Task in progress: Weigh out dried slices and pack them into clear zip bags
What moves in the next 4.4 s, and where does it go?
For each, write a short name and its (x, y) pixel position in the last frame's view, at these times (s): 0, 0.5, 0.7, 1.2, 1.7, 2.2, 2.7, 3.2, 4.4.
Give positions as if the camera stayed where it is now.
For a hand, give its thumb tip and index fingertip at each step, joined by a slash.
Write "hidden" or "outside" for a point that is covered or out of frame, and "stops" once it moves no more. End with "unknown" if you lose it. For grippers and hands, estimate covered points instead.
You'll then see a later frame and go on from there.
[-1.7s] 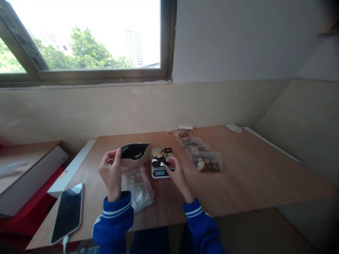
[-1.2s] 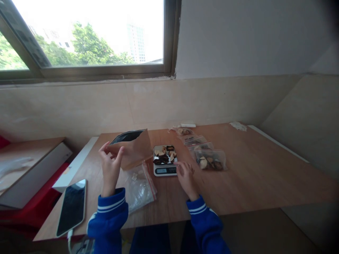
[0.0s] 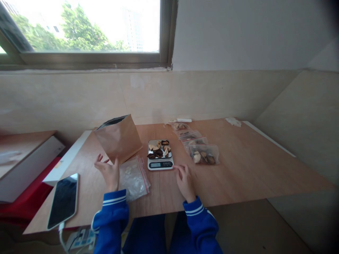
clear zip bag with red seal: (134, 178) (134, 178) (134, 178) (131, 177) (128, 162) (138, 154) (140, 143) (138, 152) (136, 151)
left hand: (119, 156)/(103, 153) (142, 172)/(138, 173) (145, 173)/(141, 176) (140, 174)/(139, 181) (140, 170)/(137, 178) (136, 165)/(133, 173) (152, 168)/(151, 162) (131, 155)/(130, 163) (134, 148)/(133, 155)
right hand: (178, 171)/(172, 167) (171, 167)/(165, 164) (168, 177)/(161, 175) (149, 187)/(144, 181) (141, 175)/(141, 178) (165, 162)/(161, 168) (152, 165)/(153, 169) (165, 154)/(163, 155) (168, 147)/(170, 148)

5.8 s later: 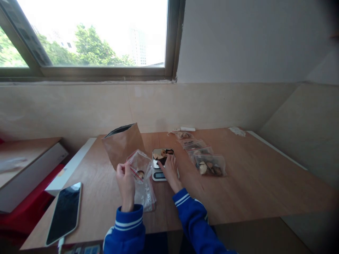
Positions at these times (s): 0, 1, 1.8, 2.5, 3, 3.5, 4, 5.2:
clear zip bag with red seal: (140, 167) (147, 172) (145, 170) (145, 169) (148, 169) (148, 170) (149, 170) (151, 167)
dark dried slices: (162, 161) (145, 180) (145, 171) (144, 170) (149, 171) hidden hidden hidden
tan dried slices: (161, 154) (161, 154) (161, 154) (158, 154) (154, 151) (150, 163) (148, 171) hidden
left hand: (128, 163)/(129, 170) (136, 164)/(135, 172) (133, 165)/(134, 172) (133, 164)/(133, 171) (138, 162)/(138, 170) unknown
right hand: (161, 161)/(166, 156) (168, 157)/(165, 156) (163, 150)/(162, 145) (157, 156)/(157, 153) (151, 148)/(151, 150) (156, 142)/(150, 143) (167, 151)/(166, 147) (156, 178)/(159, 167)

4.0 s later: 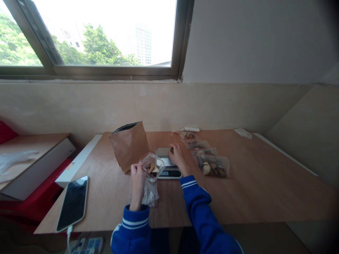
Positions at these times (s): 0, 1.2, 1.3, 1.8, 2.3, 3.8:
clear zip bag with red seal: (152, 167) (155, 164) (156, 165) (166, 177) (170, 183) (168, 185)
left hand: (140, 161)/(141, 167) (143, 163)/(147, 164) (146, 166)/(149, 166) (152, 166)/(155, 165) (154, 169)/(157, 172) (149, 171)/(152, 171)
right hand: (171, 149)/(169, 146) (159, 175)/(162, 165) (163, 171)/(163, 164) (180, 175)/(175, 174) (186, 173)/(182, 172) (186, 176)/(183, 175)

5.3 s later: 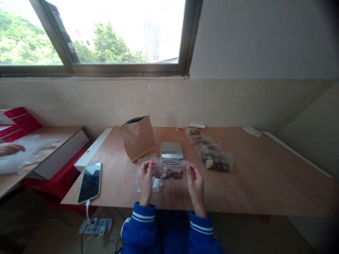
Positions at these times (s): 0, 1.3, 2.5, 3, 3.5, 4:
clear zip bag with red seal: (169, 171) (174, 173) (174, 174) stops
left hand: (152, 162)/(153, 163) (163, 166)/(163, 169) (164, 168)/(164, 168) (164, 168)/(164, 170) (161, 167)/(162, 167) (165, 168)/(164, 167)
right hand: (188, 167)/(184, 165) (188, 167)/(185, 167) (186, 168)/(182, 167) (185, 168)/(183, 167) (184, 168)/(182, 168) (179, 170)/(177, 168)

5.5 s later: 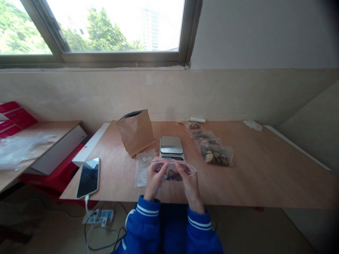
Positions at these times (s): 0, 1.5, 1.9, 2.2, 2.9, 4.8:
brown paper pouch with red label: (136, 132) (136, 132) (136, 132) (136, 132) (136, 132) (142, 145)
clear zip bag with red seal: (173, 170) (166, 173) (166, 171) (166, 172) (217, 166) (217, 158)
left hand: (168, 163)/(168, 165) (157, 160)/(159, 170) (146, 155)/(156, 167) (143, 155)/(158, 164) (123, 113)/(126, 110) (142, 160)/(141, 162)
right hand: (175, 164)/(173, 162) (175, 163)/(165, 167) (185, 162)/(172, 168) (186, 160)/(174, 165) (221, 160)/(235, 158) unknown

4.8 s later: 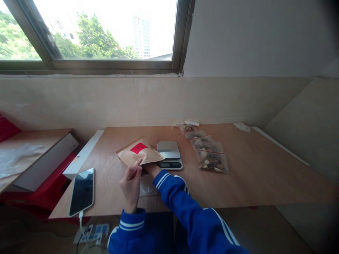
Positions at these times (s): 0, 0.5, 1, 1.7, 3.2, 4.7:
brown paper pouch with red label: (140, 153) (142, 155) (142, 153) (141, 146) (141, 149) (141, 151)
left hand: (141, 168)/(140, 171) (142, 172)/(142, 171) (141, 168)/(142, 166) (129, 150)/(129, 150) (131, 156)/(132, 157) (136, 164)/(135, 159)

